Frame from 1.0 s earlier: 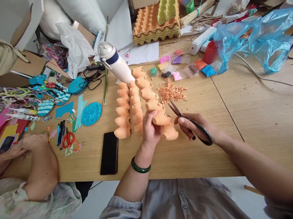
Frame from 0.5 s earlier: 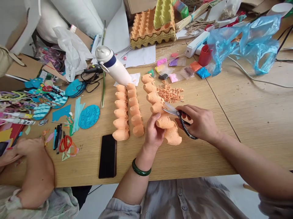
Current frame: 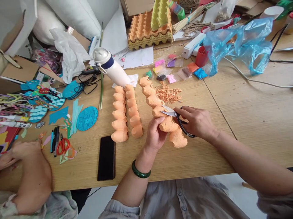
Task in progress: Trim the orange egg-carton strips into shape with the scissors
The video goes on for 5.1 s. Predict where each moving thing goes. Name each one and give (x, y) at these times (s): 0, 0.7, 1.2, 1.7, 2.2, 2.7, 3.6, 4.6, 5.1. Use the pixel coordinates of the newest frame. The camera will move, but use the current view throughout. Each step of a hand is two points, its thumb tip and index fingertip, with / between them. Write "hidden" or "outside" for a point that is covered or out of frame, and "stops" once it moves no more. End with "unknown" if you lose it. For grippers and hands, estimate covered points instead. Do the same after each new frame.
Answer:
orange egg-carton strip: (160, 112) (161, 113) (163, 114) (157, 110) (154, 109) (153, 109) (156, 110) stops
black-handled scissors: (178, 117) (177, 117) (177, 117) (183, 118) (186, 119) (186, 118) (186, 121) (184, 120) (187, 114)
left hand: (164, 116)/(167, 111) (166, 115)/(169, 113) (168, 116)/(170, 112) (162, 116)/(163, 113) (161, 115)/(159, 108) (162, 117)/(159, 109) (163, 116)/(162, 110) (164, 115)/(162, 109) (162, 114)/(160, 109)
right hand: (176, 116)/(173, 111) (176, 117)/(175, 113) (175, 117)/(175, 118) (175, 120)/(173, 117) (178, 118)/(189, 130) (178, 116)/(189, 127) (174, 121)/(184, 129) (170, 122)/(185, 128) (176, 116)/(177, 114)

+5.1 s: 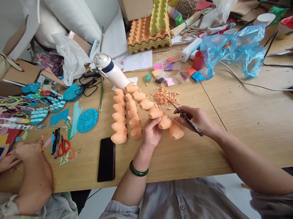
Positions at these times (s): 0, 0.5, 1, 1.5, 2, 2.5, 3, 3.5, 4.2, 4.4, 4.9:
orange egg-carton strip: (154, 113) (159, 114) (158, 114) (155, 112) (154, 113) (157, 114) (158, 115) (160, 115) (149, 107) (149, 107) (145, 102)
black-handled scissors: (184, 116) (177, 117) (177, 117) (183, 115) (177, 116) (177, 118) (176, 118) (176, 118) (178, 116) (179, 115) (179, 114)
left hand: (160, 116)/(158, 112) (165, 118)/(166, 112) (165, 118)/(165, 113) (161, 117)/(159, 113) (161, 118)/(160, 112) (162, 117)/(162, 113) (161, 117)/(163, 112) (163, 117)/(164, 113) (161, 116)/(157, 111) stops
right hand: (174, 119)/(175, 116) (176, 116)/(171, 111) (174, 117)/(171, 113) (175, 116)/(175, 113) (177, 117)/(173, 113) (178, 117)/(173, 114) (173, 118)/(173, 115) (171, 118)/(175, 118) (177, 118)/(174, 113) (181, 115)/(177, 110) (181, 115)/(177, 109)

